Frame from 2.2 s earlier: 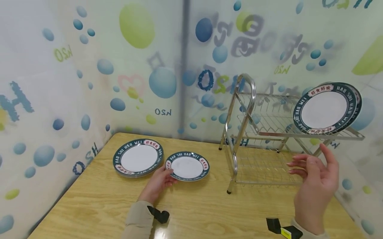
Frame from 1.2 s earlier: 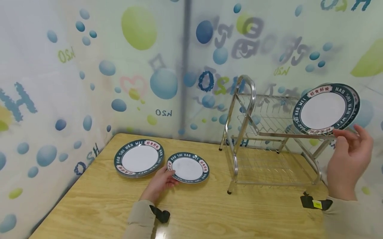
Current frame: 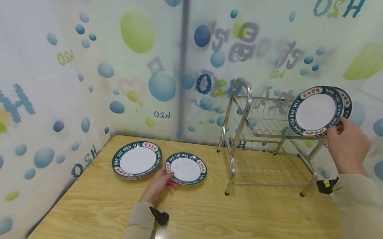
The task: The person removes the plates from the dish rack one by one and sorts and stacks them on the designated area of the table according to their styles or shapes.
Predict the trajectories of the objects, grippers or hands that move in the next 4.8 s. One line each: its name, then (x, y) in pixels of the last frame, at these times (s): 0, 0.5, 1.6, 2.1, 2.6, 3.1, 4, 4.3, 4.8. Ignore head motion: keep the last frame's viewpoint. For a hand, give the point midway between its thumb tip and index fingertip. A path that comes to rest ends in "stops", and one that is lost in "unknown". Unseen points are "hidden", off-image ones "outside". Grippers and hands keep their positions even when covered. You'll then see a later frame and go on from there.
white plate with teal lettered rim: (315, 112) (310, 110) (319, 92) (330, 100) (313, 109) (288, 120) (269, 133) (261, 131) (258, 132)
right hand: (336, 124) (325, 124) (329, 119) (335, 117) (321, 128) (300, 138) (279, 152) (273, 152) (270, 151)

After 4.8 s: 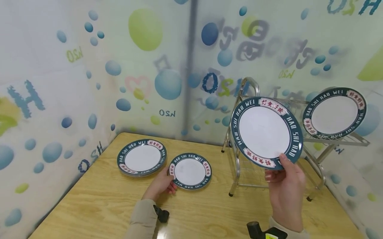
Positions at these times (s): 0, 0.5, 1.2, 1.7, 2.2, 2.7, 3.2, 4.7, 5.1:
white plate with teal lettered rim: (266, 133) (262, 133) (258, 132) (251, 134) (241, 137) (236, 138) (231, 140) (214, 145) (212, 144)
left hand: (169, 172) (165, 169) (170, 158) (173, 150) (181, 151) (184, 153) (195, 158) (193, 155) (191, 152)
right hand: (277, 152) (273, 153) (269, 153) (264, 153) (255, 154) (250, 155) (246, 155) (228, 158) (229, 156)

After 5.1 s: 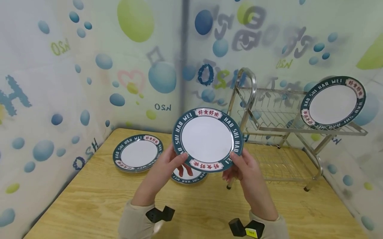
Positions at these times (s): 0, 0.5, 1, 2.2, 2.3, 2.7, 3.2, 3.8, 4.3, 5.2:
white plate with teal lettered rim: (207, 139) (201, 140) (198, 138) (195, 140) (194, 140) (192, 141) (189, 142) (189, 145) (189, 145) (187, 149)
left hand: (185, 147) (177, 144) (173, 142) (174, 142) (174, 142) (173, 143) (174, 147) (174, 148) (175, 149) (173, 153)
right hand: (226, 150) (228, 145) (233, 143) (250, 140) (253, 140) (265, 140) (293, 142) (318, 139) (347, 133) (360, 117)

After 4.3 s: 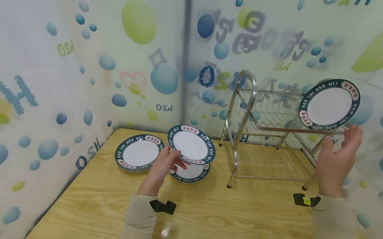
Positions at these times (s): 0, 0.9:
right hand: (343, 133) (355, 118)

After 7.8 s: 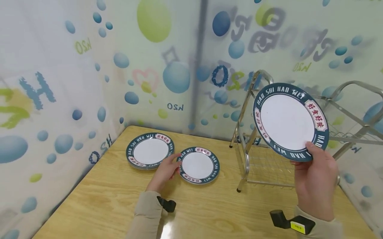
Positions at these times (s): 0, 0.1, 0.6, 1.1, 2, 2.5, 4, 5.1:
white plate with teal lettered rim: hidden (284, 125) (269, 133) (252, 138) (228, 143) (221, 144) (211, 144) (204, 149)
left hand: (177, 157) (179, 156) (187, 151) (193, 147) (192, 141) (193, 141) (190, 144) (185, 154)

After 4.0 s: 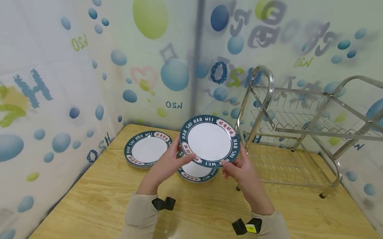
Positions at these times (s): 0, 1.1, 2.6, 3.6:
white plate with teal lettered rim: (209, 141) (202, 147) (199, 153) (198, 159)
left hand: (187, 142) (183, 152) (180, 157) (178, 159)
right hand: (226, 149) (216, 154) (212, 161) (210, 166)

